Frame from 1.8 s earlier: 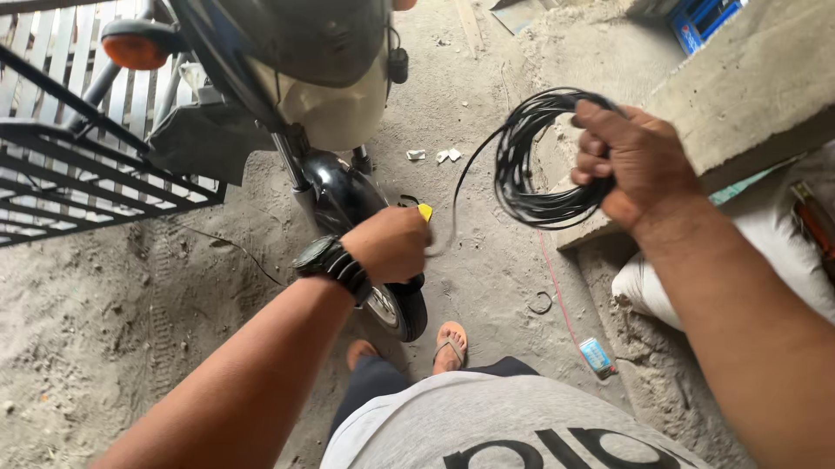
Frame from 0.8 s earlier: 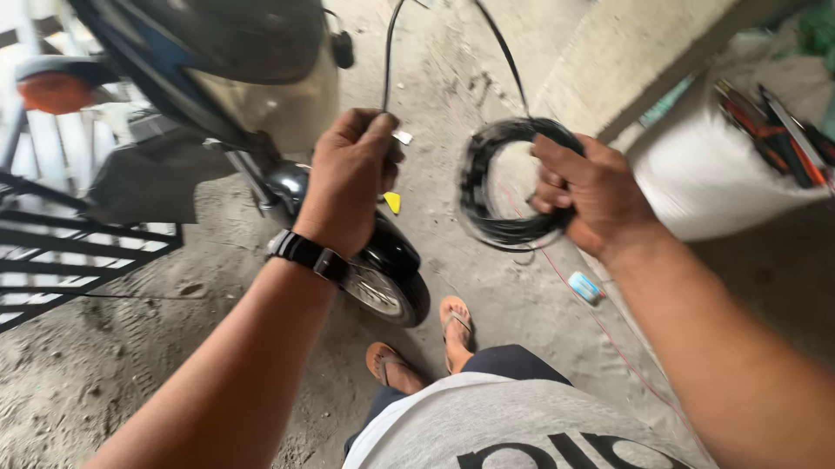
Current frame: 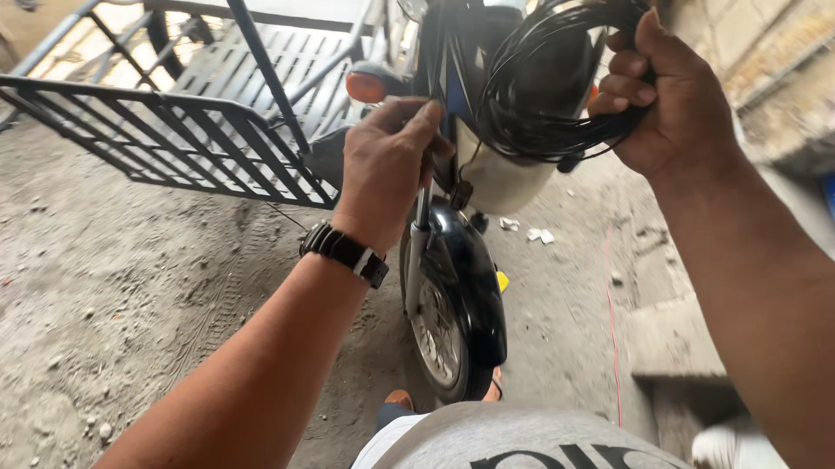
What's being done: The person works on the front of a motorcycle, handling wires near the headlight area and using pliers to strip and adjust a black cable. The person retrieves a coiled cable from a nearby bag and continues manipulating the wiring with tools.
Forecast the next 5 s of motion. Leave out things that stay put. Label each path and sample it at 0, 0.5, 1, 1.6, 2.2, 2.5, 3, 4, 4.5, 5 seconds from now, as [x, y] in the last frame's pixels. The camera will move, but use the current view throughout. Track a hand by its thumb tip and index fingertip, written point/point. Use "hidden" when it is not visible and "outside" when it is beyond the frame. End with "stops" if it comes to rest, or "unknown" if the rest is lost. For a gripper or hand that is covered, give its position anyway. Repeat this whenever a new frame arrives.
coil of black cable: [568, 81] [581, 10] [604, 38] [625, 59] [606, 74] stops
left hand: [433, 109]/[443, 111] [480, 56]/[482, 61] [562, 55]/[554, 68] [545, 75]/[539, 86] [574, 60]/[569, 66] [537, 72]/[534, 63] [801, 353]/[806, 342] outside outside [695, 246]/[689, 250]
right hand: [661, 11]/[632, 50] outside [628, 36]/[613, 31] [656, 95]/[605, 114] [787, 393]/[771, 397] outside outside outside outside [685, 310]/[672, 305]

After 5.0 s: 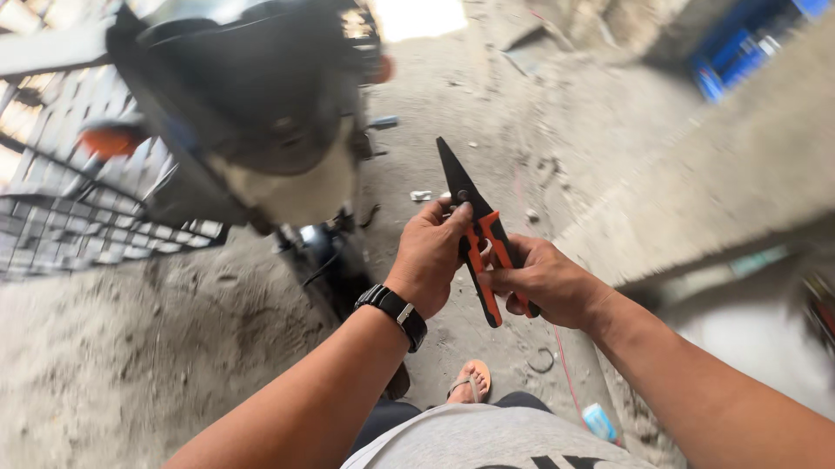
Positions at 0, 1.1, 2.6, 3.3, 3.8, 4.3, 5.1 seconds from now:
orange and black cutting pliers: [480, 228] [446, 248] [172, 281] [193, 250] [187, 253] [197, 246] [183, 242]
left hand: [471, 204]/[479, 205] [361, 227]/[359, 225] [226, 193]/[244, 203] [260, 200]/[273, 180] [240, 209]/[263, 179] [269, 224]/[294, 204] [286, 219]/[303, 210]
right hand: [482, 275]/[481, 268] [488, 311]/[479, 305] [287, 280]/[300, 288] [302, 261]/[319, 254] [320, 260]/[326, 244] [293, 254]/[304, 261] [303, 298]/[279, 239]

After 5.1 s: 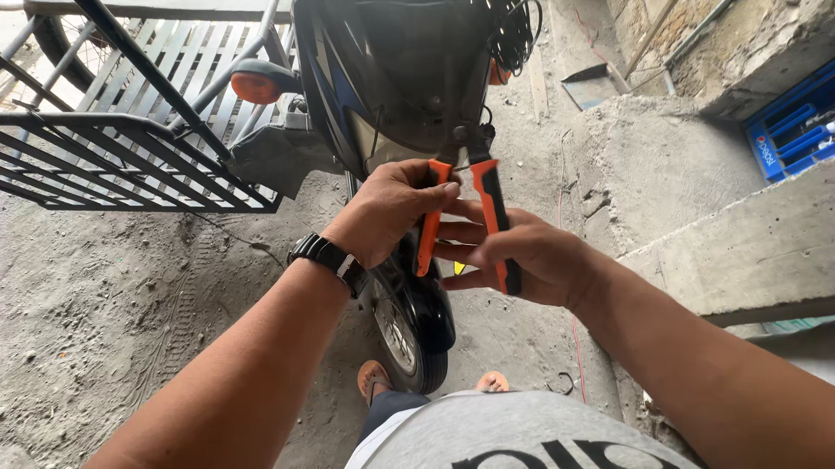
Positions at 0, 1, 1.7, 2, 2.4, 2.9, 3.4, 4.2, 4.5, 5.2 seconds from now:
orange and black cutting pliers: [463, 172] [448, 231] [442, 223] [443, 223] [463, 211] [444, 218] [461, 212] [373, 177] [345, 164] [368, 172]
cut length of black cable: hidden hidden hidden hidden [384, 167] [394, 172] [365, 87] hidden hidden [263, 246]
left hand: [455, 185]/[459, 182] [388, 147]/[390, 147] [392, 165]/[395, 164] [394, 165]/[396, 169] [393, 161]/[395, 167] [402, 155]/[418, 163] [365, 69]/[384, 95] [369, 183]/[389, 183] [344, 180]/[349, 189] [262, 183]/[259, 155]
right hand: [477, 259]/[434, 204] [469, 289]/[463, 279] [462, 280]/[443, 258] [457, 280]/[449, 268] [478, 260]/[463, 251] [443, 256]/[438, 260] [455, 260]/[452, 264] [367, 219]/[367, 226] [343, 221]/[366, 221] [387, 232]/[339, 199]

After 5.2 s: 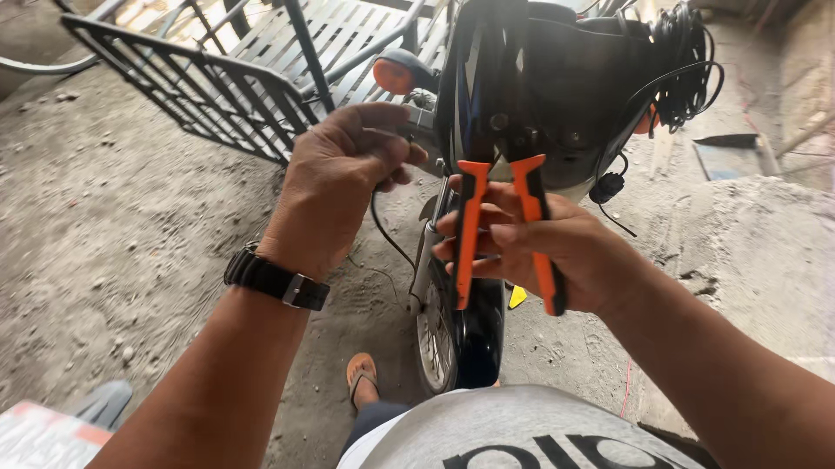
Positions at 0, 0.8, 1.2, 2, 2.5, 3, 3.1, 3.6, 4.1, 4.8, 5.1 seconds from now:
orange and black cutting pliers: [501, 169] [467, 92] [467, 94] [508, 212] [491, 216] [484, 218] [485, 218] [485, 219] [486, 219] [487, 220] [482, 233]
cut length of black cable: [376, 202] [393, 149] [382, 136] [432, 90] [442, 104] [438, 110] [439, 109] [441, 113] [440, 111] [435, 111] [430, 114]
left hand: [400, 147]/[405, 122] [417, 147]/[406, 135] [419, 147]/[399, 124] [414, 65]/[436, 71] [429, 84]/[448, 89] [426, 91]/[445, 97] [426, 91]/[445, 98] [432, 95]/[448, 104] [428, 95]/[447, 102] [425, 96]/[445, 102] [416, 87]/[434, 90]
right hand: [500, 230]/[458, 186] [463, 152]/[427, 143] [467, 141]/[426, 149] [506, 275]/[485, 258] [494, 271]/[481, 266] [490, 271]/[484, 274] [490, 271]/[485, 275] [488, 271]/[482, 275] [488, 271]/[481, 274] [487, 272]/[487, 283] [489, 287]/[486, 289]

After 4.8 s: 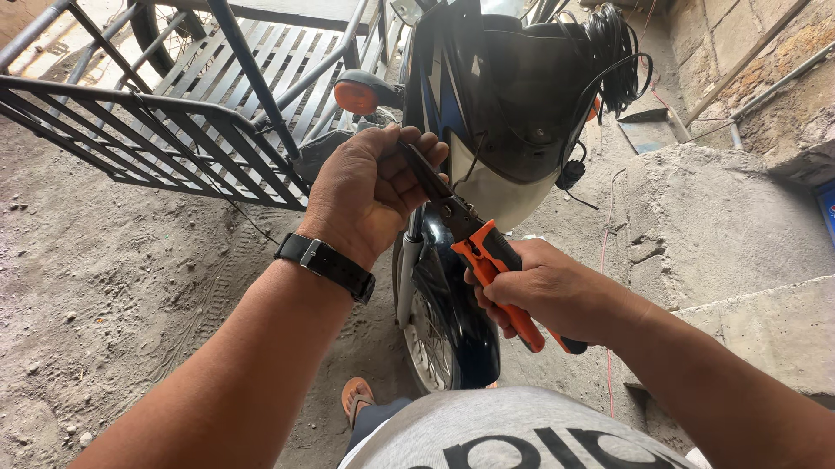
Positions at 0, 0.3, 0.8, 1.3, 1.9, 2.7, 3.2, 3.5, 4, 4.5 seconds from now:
orange and black cutting pliers: [475, 241] [471, 254] [495, 122] [482, 126] [483, 123] [491, 116] [488, 174] [491, 171] [466, 115] [497, 96]
cut length of black cable: [401, 145] [395, 148] [439, 165] [423, 160] [417, 167] [439, 175] [386, 233] [418, 213] [386, 222] [358, 224]
left hand: [388, 131]/[408, 134] [377, 124]/[394, 124] [419, 136]/[447, 139] [432, 171]/[441, 156] [428, 180]/[432, 168] [441, 176]/[441, 175] [407, 148]/[416, 159] [435, 190]/[441, 218] [414, 166]/[414, 220] [363, 175]/[379, 174]
right hand: [489, 292]/[490, 302] [491, 305]/[488, 307] [449, 180]/[463, 167] [446, 181]/[449, 159] [436, 179]/[445, 162] [452, 167]/[455, 159] [477, 190]/[466, 211] [467, 191]/[454, 213] [467, 135]/[431, 147] [532, 158]/[448, 99]

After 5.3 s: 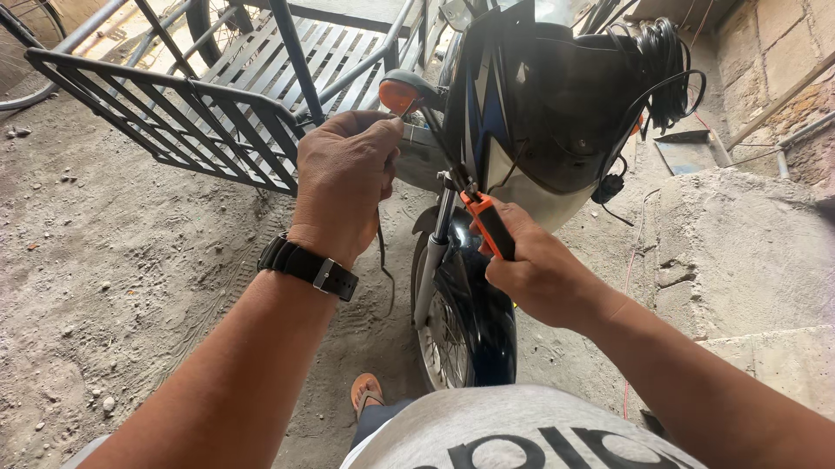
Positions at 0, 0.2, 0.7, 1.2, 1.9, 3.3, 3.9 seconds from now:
cut length of black cable: [384, 195] [384, 195] [396, 131] [403, 128] [402, 127] [400, 124] [407, 124]
left hand: [397, 123]/[401, 125] [398, 128]/[403, 128] [406, 138]/[411, 132] [415, 134]/[418, 136] [417, 132]/[417, 140] [416, 126]/[415, 133] [421, 129]/[431, 151]
right hand: [498, 267]/[474, 217] [493, 264]/[468, 195] [501, 260]/[495, 180] [502, 260]/[496, 184] [497, 266]/[496, 188] [490, 238]/[491, 182] [490, 233]/[504, 181]

